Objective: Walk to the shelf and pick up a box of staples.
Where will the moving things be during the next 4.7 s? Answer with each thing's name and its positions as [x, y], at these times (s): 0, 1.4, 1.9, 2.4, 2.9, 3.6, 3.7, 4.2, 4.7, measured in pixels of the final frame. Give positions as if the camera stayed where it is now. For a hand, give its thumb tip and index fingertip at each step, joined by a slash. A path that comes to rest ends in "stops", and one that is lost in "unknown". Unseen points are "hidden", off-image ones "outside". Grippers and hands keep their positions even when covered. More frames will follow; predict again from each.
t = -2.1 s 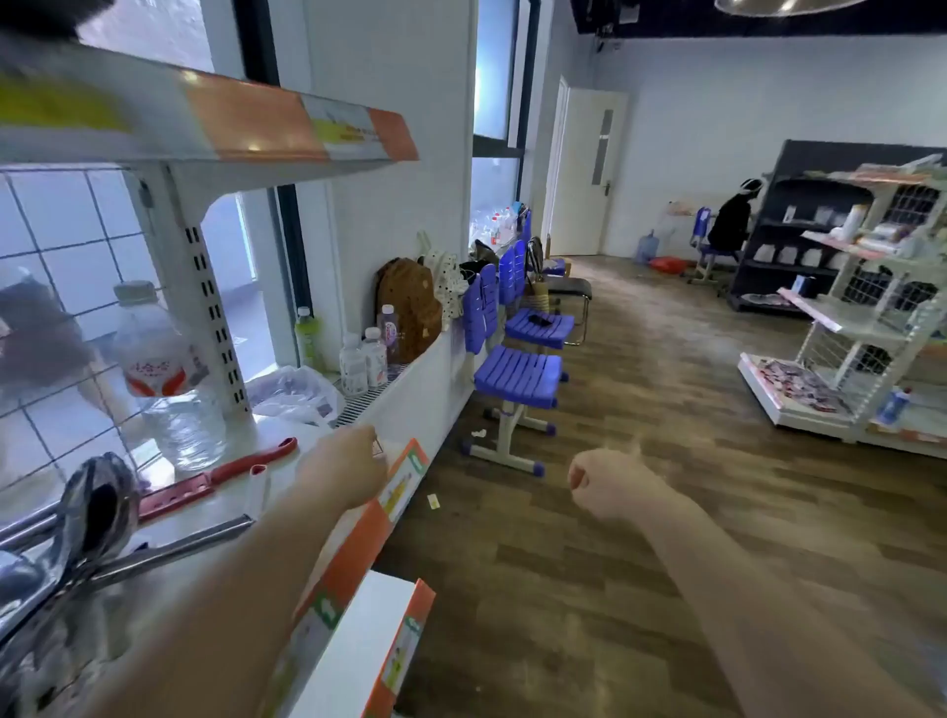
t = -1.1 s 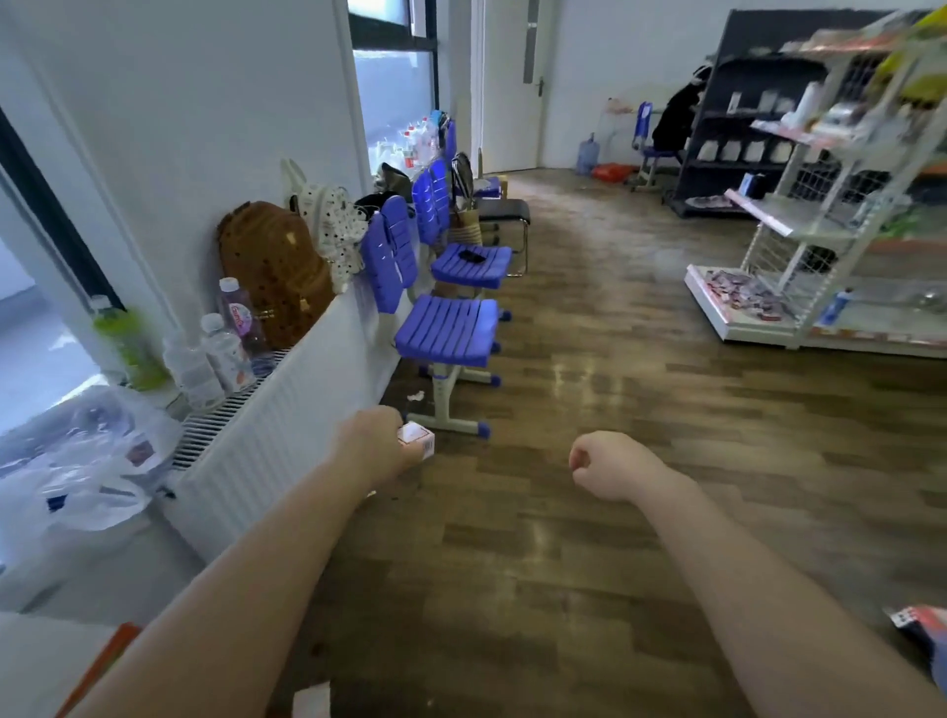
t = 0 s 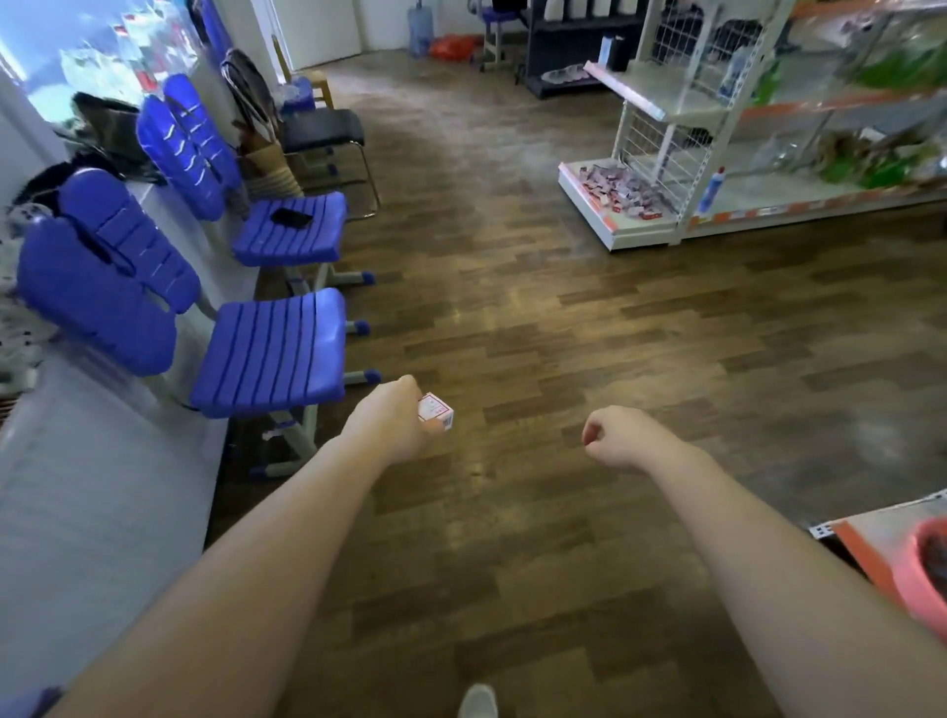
red and white staple box: [435, 412] [496, 179] [499, 135] [522, 108] [529, 86] [547, 68] [552, 70] [576, 83] [595, 132]
left hand: [443, 422]/[419, 398] [506, 169]/[488, 164] [504, 125]/[491, 121] [530, 99]/[516, 97] [535, 76]/[524, 75] [550, 60]/[543, 59] [555, 62]/[548, 62] [579, 75]/[576, 75] [594, 128]/[595, 126]
right hand: [588, 441]/[580, 441] [587, 194]/[581, 200] [575, 153]/[571, 159] [590, 120]/[586, 124] [590, 98]/[586, 103] [594, 84]/[592, 86] [598, 86]/[597, 91] [612, 103]/[611, 110] [619, 151]/[616, 154]

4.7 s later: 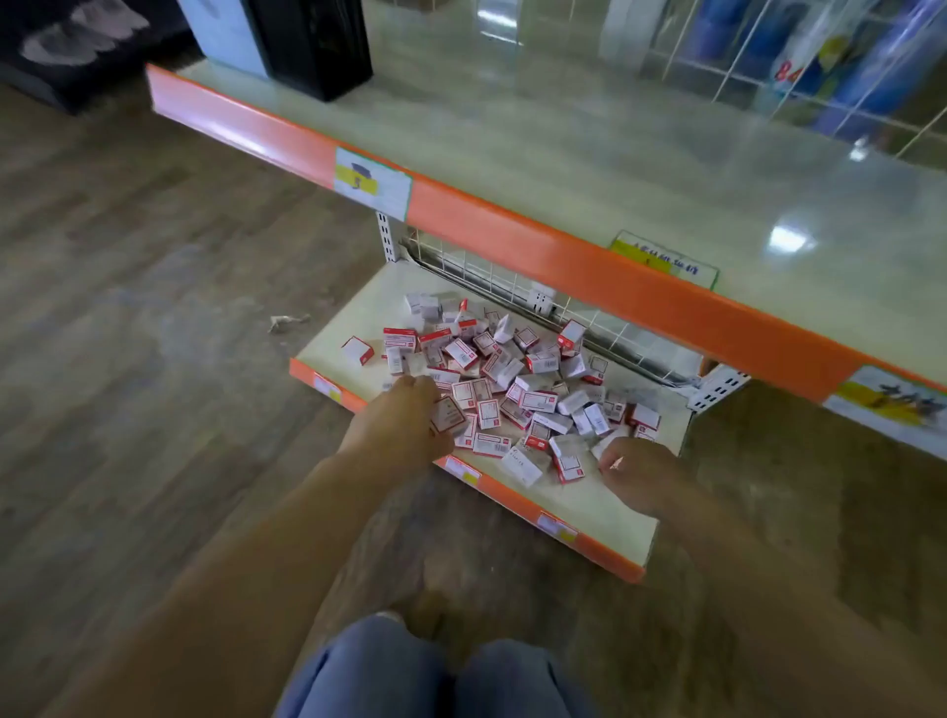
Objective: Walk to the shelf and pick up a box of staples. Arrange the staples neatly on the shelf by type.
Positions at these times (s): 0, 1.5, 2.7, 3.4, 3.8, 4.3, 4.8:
red and white staple box: [447, 416] hidden [490, 415] stops
white staples box: hidden [566, 447] [544, 483] [530, 467] [549, 475] [556, 484] [553, 491]
left hand: [453, 430]/[433, 398] [509, 414]/[517, 404] [486, 470]/[491, 460] [496, 463]/[498, 451] [517, 464]/[521, 451] [541, 475]/[547, 465] [536, 482]/[541, 470]
right hand: [606, 464]/[599, 476] [581, 466]/[585, 454] [534, 481]/[545, 467] [531, 476]/[542, 453] [553, 486]/[562, 460] [560, 496]/[575, 464] [560, 505]/[569, 477]

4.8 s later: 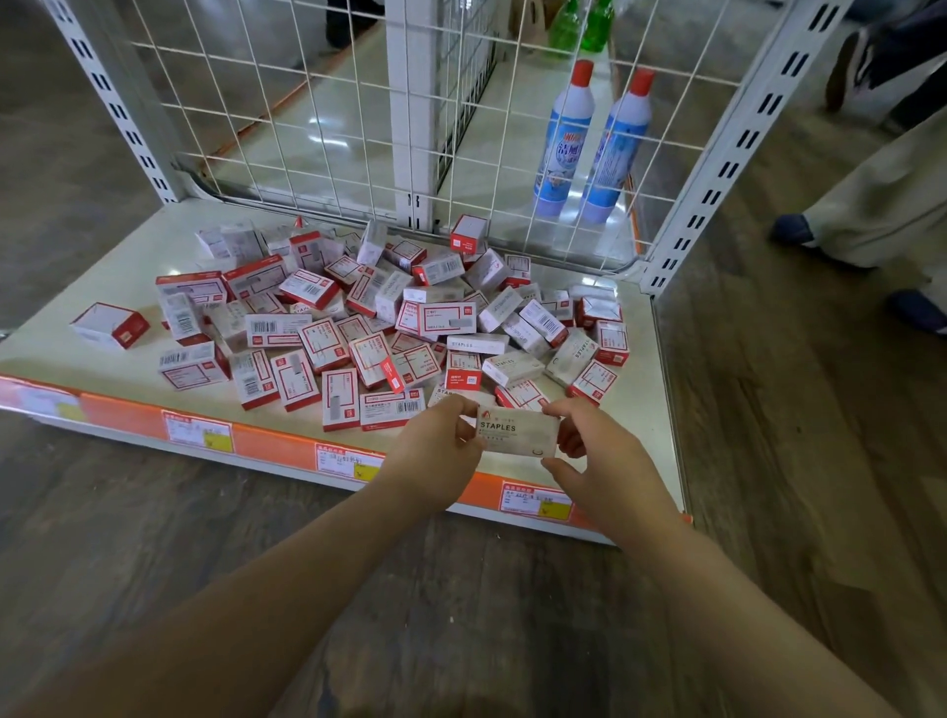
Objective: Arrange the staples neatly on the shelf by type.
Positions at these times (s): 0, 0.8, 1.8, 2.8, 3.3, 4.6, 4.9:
white staples box: [516, 432] [513, 453] [510, 463] stops
white staples box: [513, 367] [513, 367] [513, 367] [506, 373] [521, 377] [560, 449] [589, 457]
left hand: [481, 429]/[484, 409] [463, 435]/[466, 403] [488, 436]/[494, 407] [456, 399]/[463, 381] [478, 424]/[482, 407] [506, 446]/[506, 442] [514, 455]/[515, 432]
right hand: [535, 454]/[534, 400] [531, 467]/[528, 426] [538, 422]/[532, 409] [518, 387]/[518, 349] [531, 399]/[544, 371] [569, 475]/[587, 441] [601, 478]/[613, 449]

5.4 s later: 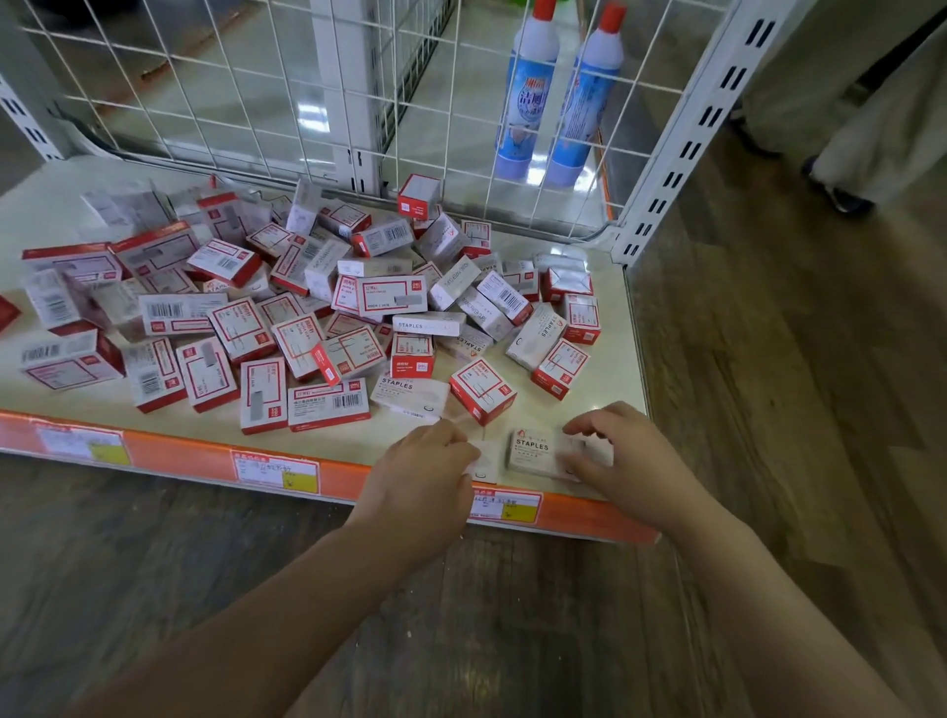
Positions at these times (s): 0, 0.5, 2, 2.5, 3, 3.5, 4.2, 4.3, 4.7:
white staples box: [545, 454] [531, 462] [507, 474] [507, 474] [507, 474] [507, 474] hidden hidden hidden
red and white staple box: [482, 389] [482, 389] [487, 370] [450, 392] [438, 406] [399, 340] [13, 287] outside outside
left hand: [480, 455]/[492, 424] [478, 451]/[490, 423] [400, 427]/[410, 410] [423, 400]/[423, 364] [406, 410]/[416, 376] [330, 387]/[334, 356] outside/[9, 321] outside outside
right hand: [559, 449]/[558, 420] [540, 453]/[525, 424] [491, 386]/[508, 345] [466, 411]/[466, 344] [452, 430]/[458, 357] [425, 370]/[430, 308] [158, 333]/[189, 288] [113, 331]/[143, 286] outside

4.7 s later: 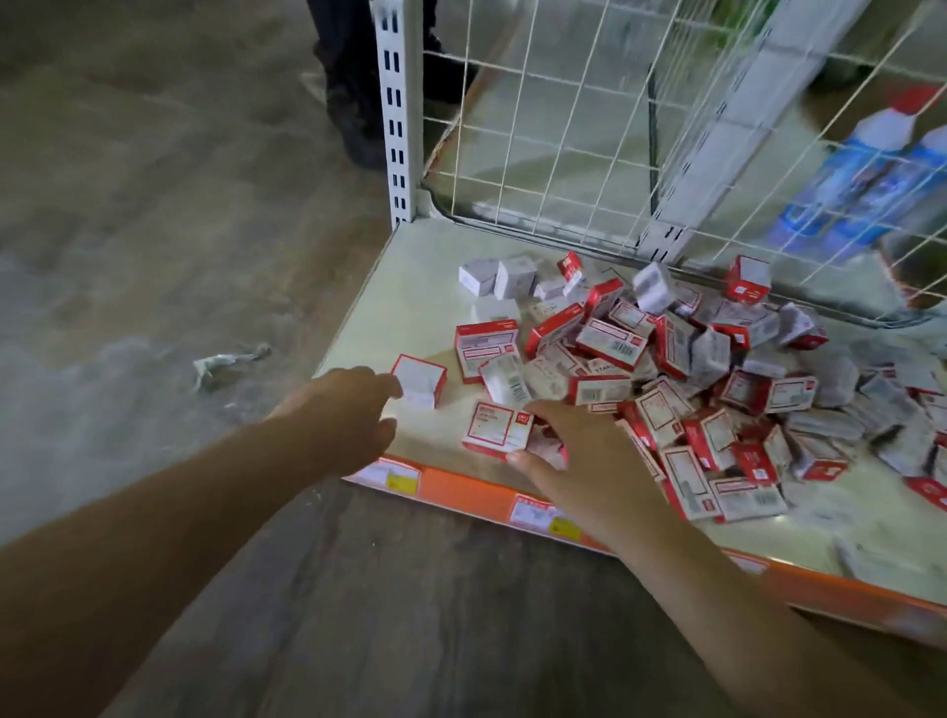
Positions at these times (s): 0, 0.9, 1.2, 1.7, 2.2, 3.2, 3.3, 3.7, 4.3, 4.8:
red and white staple box: [499, 429] [344, 416] [350, 424] [360, 432] stops
red and white staple box: [419, 380] [419, 380] [419, 380] [417, 381] [420, 378] [493, 428] [490, 429] [478, 410] [482, 450] [483, 439]
left hand: [395, 410]/[402, 379] [345, 395]/[359, 368] [359, 402]/[371, 378] [360, 394]/[369, 366] [360, 391]/[367, 354] [478, 436]/[471, 392] [474, 433]/[468, 393] [452, 410]/[455, 415] [448, 428]/[454, 436] [445, 434]/[446, 415]
right hand: [503, 444]/[501, 408] [397, 405]/[389, 384] [396, 420]/[388, 393] [439, 382]/[430, 366] [429, 384]/[428, 367] [512, 414]/[506, 383] [514, 413]/[502, 390] [520, 424]/[507, 392] [489, 467]/[486, 411] [477, 464]/[498, 413]

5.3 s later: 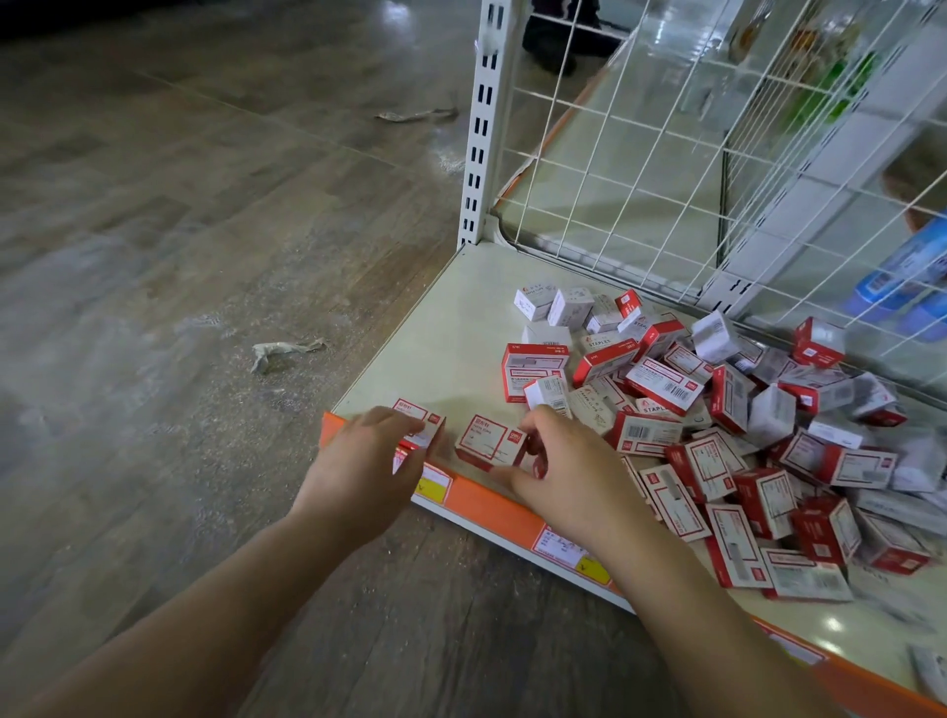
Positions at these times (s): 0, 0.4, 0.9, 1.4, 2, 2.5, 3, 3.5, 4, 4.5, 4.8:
red and white staple box: [491, 443] [455, 438] [446, 441] [474, 451] [474, 451] [474, 451] [474, 451] [474, 451] [474, 451] [474, 451] hidden
red and white staple box: [547, 394] [547, 394] [547, 394] [545, 399] [548, 396] [527, 430] [518, 448] [509, 429] [525, 435] [517, 463] [516, 463]
left hand: [422, 435]/[424, 406] [426, 444]/[441, 406] [439, 446]/[461, 405] [455, 444]/[465, 411] [479, 437]/[494, 415] [496, 408]/[483, 386] [507, 446]/[501, 431] [500, 448]/[491, 409] [512, 465]/[495, 412] [497, 445]/[495, 415] [502, 452]/[493, 446]
right hand: [483, 460]/[506, 425] [460, 454]/[484, 418] [470, 433]/[461, 408] [536, 418]/[531, 396] [550, 399]/[561, 383] [547, 458]/[549, 428] [530, 467]/[532, 420] [542, 442]/[527, 443] [555, 428]/[552, 409] [527, 451]/[530, 431] [532, 458]/[532, 430]

